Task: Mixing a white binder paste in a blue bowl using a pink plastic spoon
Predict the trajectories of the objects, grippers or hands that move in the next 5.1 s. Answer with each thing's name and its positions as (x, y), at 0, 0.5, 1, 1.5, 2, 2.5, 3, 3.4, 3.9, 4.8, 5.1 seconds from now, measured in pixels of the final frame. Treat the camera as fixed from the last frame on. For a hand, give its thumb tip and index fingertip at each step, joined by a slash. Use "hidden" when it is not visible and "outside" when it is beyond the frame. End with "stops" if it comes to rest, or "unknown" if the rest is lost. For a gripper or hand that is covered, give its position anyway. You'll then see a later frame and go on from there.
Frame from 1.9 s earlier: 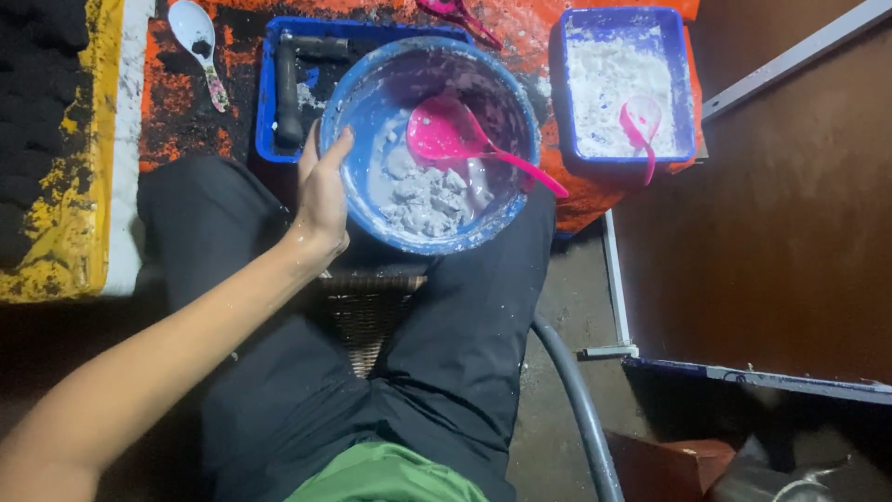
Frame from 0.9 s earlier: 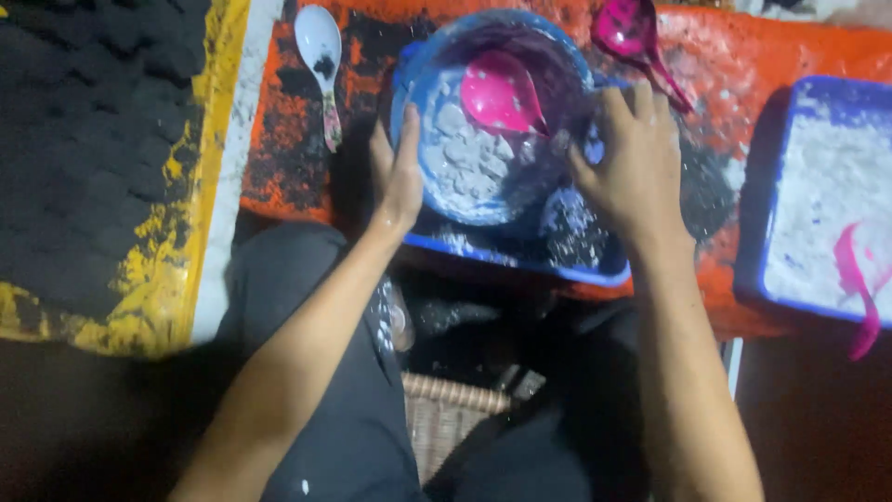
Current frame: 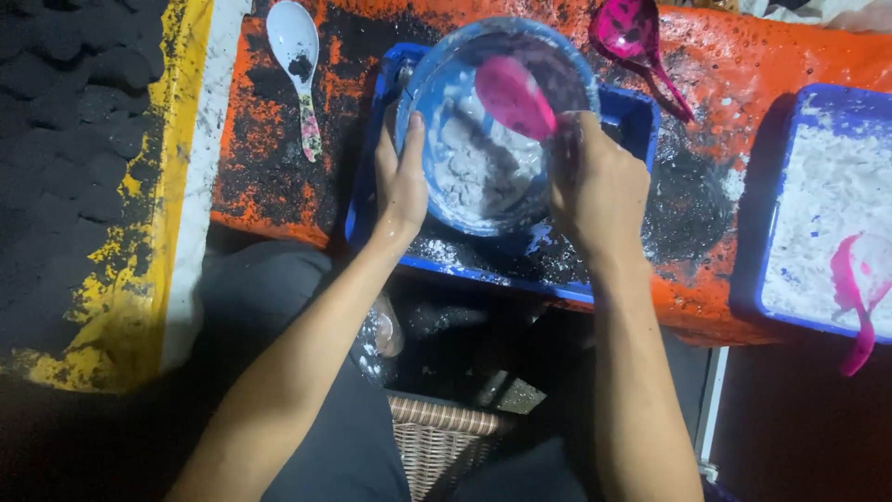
round blue bowl: (498, 125) (481, 133) (480, 136) (483, 137) (482, 130) (482, 133) (491, 135) (489, 137) (482, 135) (482, 140) (484, 151)
pink plastic spoon: (541, 117) (526, 181) (496, 194) (512, 180) (524, 155) (509, 167) (546, 144) (543, 159) (519, 173) (520, 166) (527, 176)
left hand: (419, 112)/(422, 98) (414, 121)/(408, 106) (409, 133)/(404, 119) (415, 125)/(411, 110) (419, 118)/(407, 104) (416, 118)/(410, 102) (423, 128)/(421, 98) (419, 129)/(418, 98) (413, 123)/(407, 108) stops
right hand: (558, 141)/(559, 135) (545, 203)/(528, 178) (512, 209)/(500, 179) (523, 199)/(516, 195) (546, 171)/(537, 158) (513, 190)/(510, 187) (549, 141)/(555, 152) (557, 172)/(546, 171) (536, 201)/(531, 179) (517, 188)/(522, 173) (533, 194)/(522, 177)

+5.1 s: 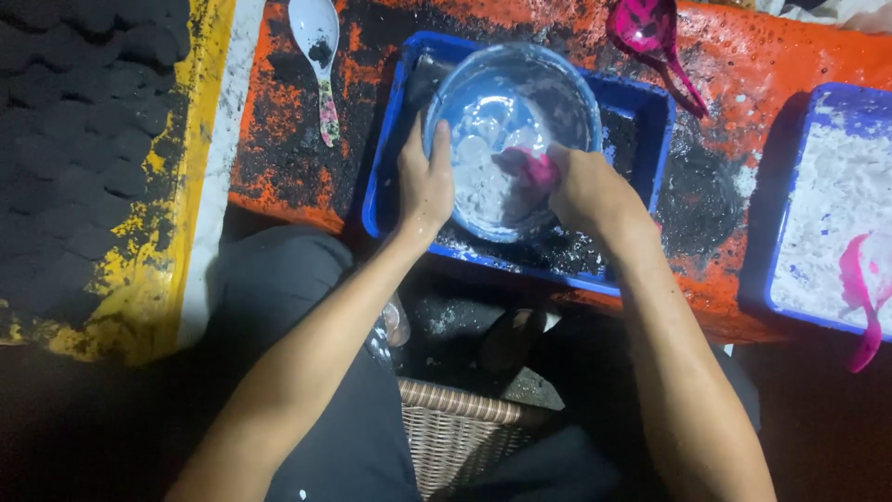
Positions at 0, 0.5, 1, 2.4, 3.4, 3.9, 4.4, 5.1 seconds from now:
round blue bowl: (513, 142) (524, 147) (517, 142) (519, 152) (525, 153) (528, 154) stops
pink plastic spoon: (549, 172) (559, 170) (543, 173) (559, 187) (529, 152) (527, 151) (522, 159) (589, 145)
left hand: (442, 116)/(445, 97) (459, 127)/(454, 100) (455, 115)/(445, 93) (456, 118)/(448, 96) (460, 120)/(471, 107) (464, 123)/(471, 102) (464, 123)/(471, 100) (479, 115)/(476, 95)
right hand: (556, 189)/(546, 172) (562, 184)/(559, 174) (563, 185)/(551, 175) (582, 197)/(577, 191) (537, 156)/(537, 159) (531, 155)/(536, 172) (539, 179)/(520, 182) (609, 176)/(603, 134)

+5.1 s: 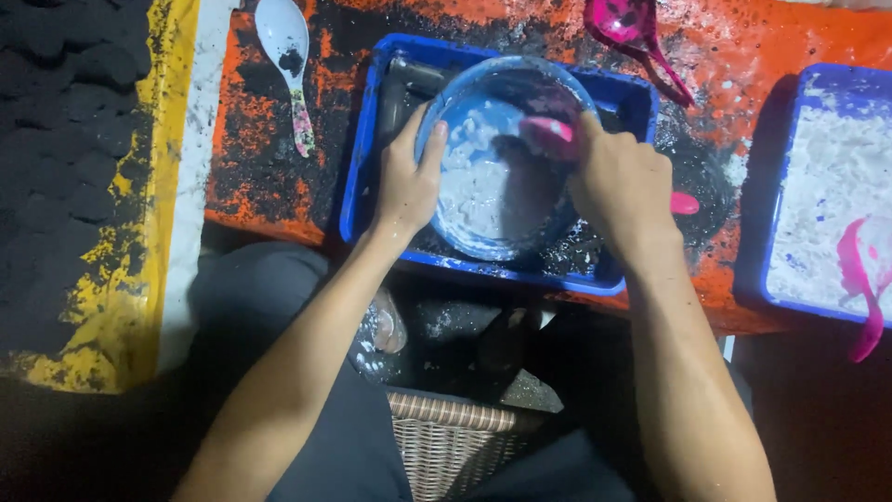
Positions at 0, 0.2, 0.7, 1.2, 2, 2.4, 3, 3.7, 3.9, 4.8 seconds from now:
pink plastic spoon: (570, 139) (549, 156) (549, 174) (547, 180) (535, 183) (510, 188) (547, 161) (544, 152) (547, 151) (571, 145)
left hand: (449, 117)/(447, 95) (442, 117)/(442, 97) (442, 125)/(444, 103) (449, 125)/(453, 106) (442, 119)/(441, 100) (436, 119)/(426, 105) (433, 120)/(444, 98) stops
right hand: (593, 171)/(585, 127) (567, 173)/(557, 150) (548, 184)/(553, 182) (544, 204)/(538, 202) (530, 211)/(524, 208) (517, 218)/(519, 204) (530, 173)/(544, 153) (510, 149)/(537, 164) (525, 142)/(556, 173) (549, 142)/(575, 160)

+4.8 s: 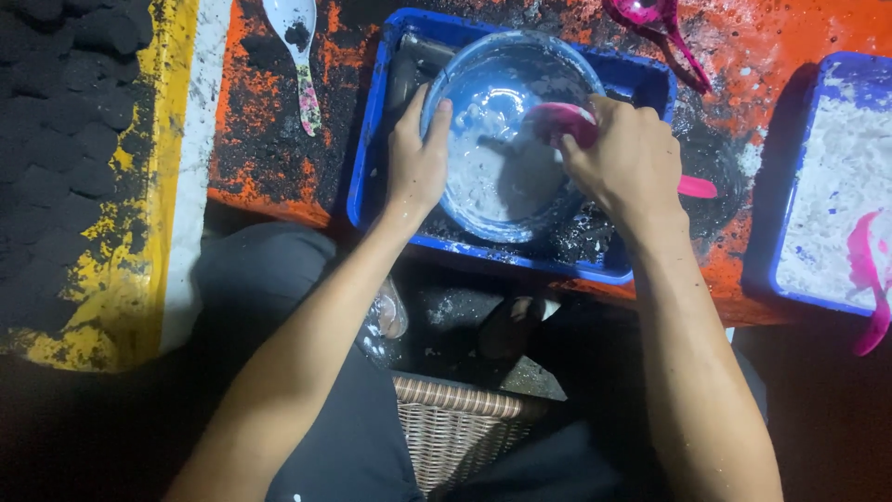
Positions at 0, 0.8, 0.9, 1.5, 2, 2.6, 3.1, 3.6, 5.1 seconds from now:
round blue bowl: (513, 137) (514, 137) (514, 137) (518, 128) (511, 104) (518, 118) (516, 119) (513, 135) (520, 143)
pink plastic spoon: (585, 131) (555, 143) (556, 141) (595, 113) (616, 81) (595, 118) (604, 110) (565, 148) (576, 181)
left hand: (446, 99)/(450, 82) (445, 101)/(455, 83) (444, 101)/(454, 82) (434, 104)/(437, 82) (422, 102)/(401, 89) (439, 100)/(443, 72) (436, 96)/(442, 72) (441, 104)/(449, 82) (450, 101)/(452, 76)
right hand: (563, 128)/(589, 147) (509, 142)/(559, 167) (526, 139)/(564, 146) (602, 116)/(618, 101) (626, 85)/(635, 74) (608, 132)/(612, 109) (619, 126)/(623, 106) (537, 126)/(572, 139) (588, 204)/(590, 146)

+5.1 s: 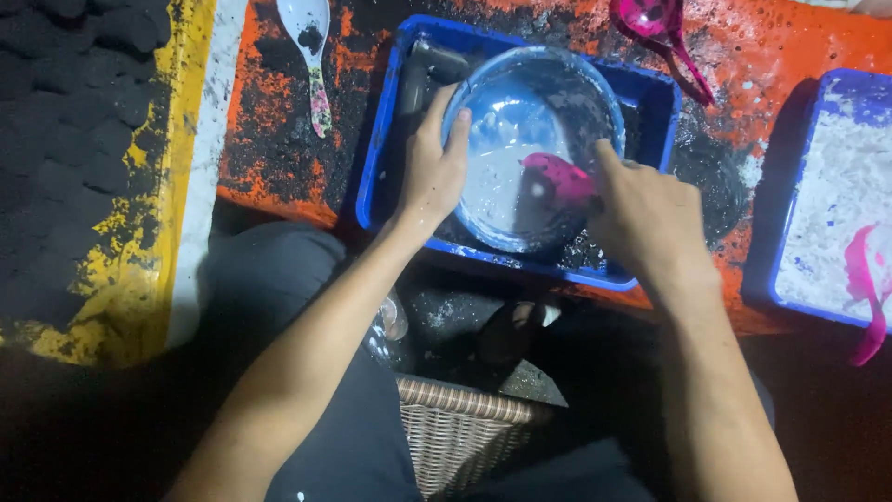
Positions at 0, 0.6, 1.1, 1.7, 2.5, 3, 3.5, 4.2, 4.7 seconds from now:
round blue bowl: (532, 149) (520, 156) (520, 162) (522, 158) stops
pink plastic spoon: (585, 188) (565, 188) (560, 202) (561, 207) (568, 214) (563, 202) (579, 175) (604, 151) (613, 154)
left hand: (466, 107)/(468, 82) (448, 109)/(450, 88) (449, 110)/(451, 92) (454, 115)/(461, 97) (467, 110)/(478, 95) (464, 107)/(475, 95) (460, 110)/(471, 97) stops
right hand: (597, 211)/(599, 154) (598, 192)/(604, 204) (590, 219)/(591, 228) (595, 217)/(587, 242) (588, 197)/(575, 224) (566, 220)/(560, 199) (564, 203)/(579, 160) (617, 167)/(620, 176) (636, 169)/(624, 143)

